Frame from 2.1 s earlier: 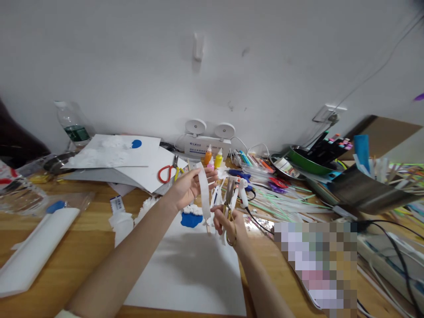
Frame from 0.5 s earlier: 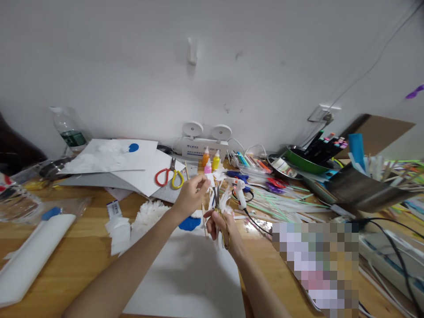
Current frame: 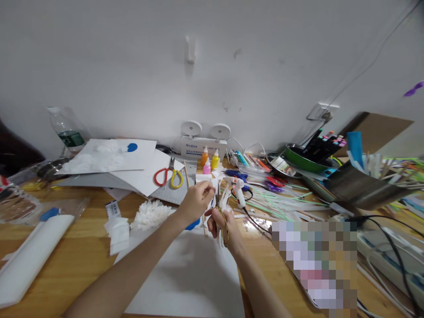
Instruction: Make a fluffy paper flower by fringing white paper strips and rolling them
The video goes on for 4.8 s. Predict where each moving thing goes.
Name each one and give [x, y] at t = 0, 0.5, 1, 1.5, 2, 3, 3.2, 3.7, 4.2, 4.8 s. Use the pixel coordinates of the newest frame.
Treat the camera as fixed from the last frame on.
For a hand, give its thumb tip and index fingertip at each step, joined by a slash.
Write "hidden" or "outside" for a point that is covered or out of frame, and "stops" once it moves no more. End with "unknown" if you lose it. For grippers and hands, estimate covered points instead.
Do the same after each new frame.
gold-handled scissors: [221, 215] [220, 215] [216, 215] [215, 220] [213, 221] [218, 216] [220, 215] [219, 214] [216, 219] [215, 220]
wide white paper strip: [214, 188] [214, 188] [211, 188] [207, 187] [205, 186] [212, 195] [214, 196] [214, 196] [209, 192] [208, 191]
left hand: [215, 189]/[215, 196] [215, 189]/[214, 197] [209, 178]/[219, 185] [205, 178]/[212, 172] [203, 176]/[210, 171] [212, 186]/[218, 182] [214, 188]/[221, 187] [216, 189]/[221, 189] [207, 181]/[214, 179] [206, 180]/[215, 177]
right hand: [213, 207]/[206, 218] [213, 207]/[208, 220] [212, 207]/[207, 223] [208, 211]/[204, 227] [204, 214]/[204, 228] [213, 208]/[205, 225] [214, 207]/[207, 224] [214, 206]/[208, 223] [210, 210]/[204, 228] [208, 211]/[205, 227]

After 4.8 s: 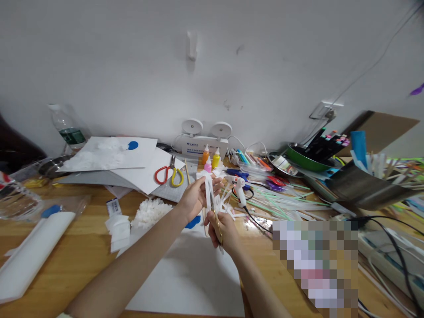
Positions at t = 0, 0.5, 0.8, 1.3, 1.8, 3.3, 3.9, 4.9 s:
gold-handled scissors: [216, 218] [216, 214] [217, 214] stops
left hand: [207, 178]/[216, 176] [208, 176]/[208, 182] [210, 179]/[209, 183] [216, 188]/[216, 193] [216, 190]/[217, 195] [211, 180]/[211, 184] [212, 183]/[212, 188] [216, 188]/[214, 194]
right hand: [208, 209]/[206, 225] [210, 208]/[207, 224] [211, 208]/[206, 226] [220, 205]/[209, 227] [219, 205]/[212, 228] [213, 207]/[213, 231] [214, 207]/[213, 234] [217, 206]/[207, 223]

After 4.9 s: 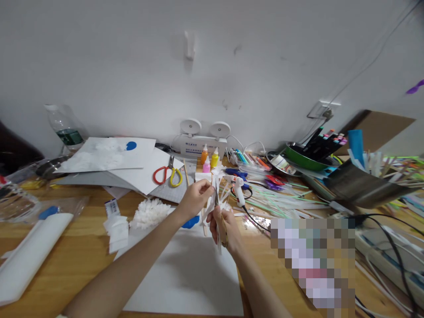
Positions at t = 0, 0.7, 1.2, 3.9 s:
gold-handled scissors: [219, 212] [217, 211] [218, 211] [222, 238]
wide white paper strip: [213, 190] [210, 186] [212, 193] [215, 181]
left hand: [214, 188]/[212, 194] [211, 183]/[209, 191] [214, 188]/[211, 197] [216, 177]/[215, 182]
right hand: [215, 206]/[205, 223] [212, 207]/[206, 225] [215, 206]/[205, 223] [217, 222]/[203, 260]

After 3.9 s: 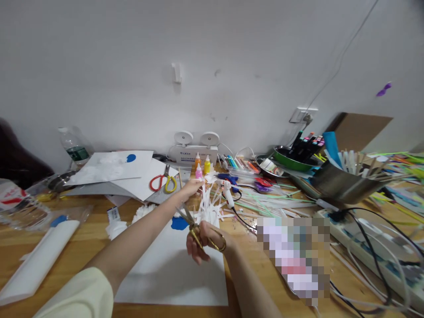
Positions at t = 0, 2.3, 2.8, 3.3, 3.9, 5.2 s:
gold-handled scissors: [197, 229] [115, 260] [83, 245] [77, 251] [67, 261] [67, 261]
left hand: [206, 182]/[205, 186] [131, 266]/[131, 244] [96, 250]/[87, 246] unknown
right hand: [201, 220]/[190, 254] [164, 261]/[153, 261] [207, 227]/[205, 221] [225, 222]/[210, 210] [207, 248]/[183, 234] [213, 238]/[212, 239]

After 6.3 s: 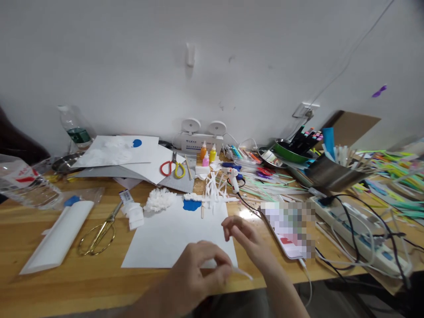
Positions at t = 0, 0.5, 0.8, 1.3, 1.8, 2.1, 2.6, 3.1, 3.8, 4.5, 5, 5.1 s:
thin white paper strip: [241, 272] [191, 232] [177, 190] [201, 226] [161, 231] [126, 208] [199, 196] [202, 190] [202, 198] stops
flat wooden stick: [203, 210] [203, 210] [203, 210] [210, 208] [147, 212] [118, 223] hidden hidden hidden hidden hidden hidden
left hand: [227, 264]/[232, 272] [180, 238]/[183, 241] [170, 195]/[171, 195] [196, 226]/[197, 233] [161, 217]/[163, 223] [127, 206]/[123, 213] [195, 195]/[194, 201] [202, 188]/[203, 192] [201, 195]/[202, 199] stops
right hand: [228, 226]/[220, 226] [214, 223]/[208, 218] [219, 205]/[217, 205] [222, 222]/[221, 228] [195, 243]/[193, 242] [207, 242]/[202, 243] [204, 201]/[203, 196] [205, 193]/[204, 195] [205, 199]/[204, 201] stops

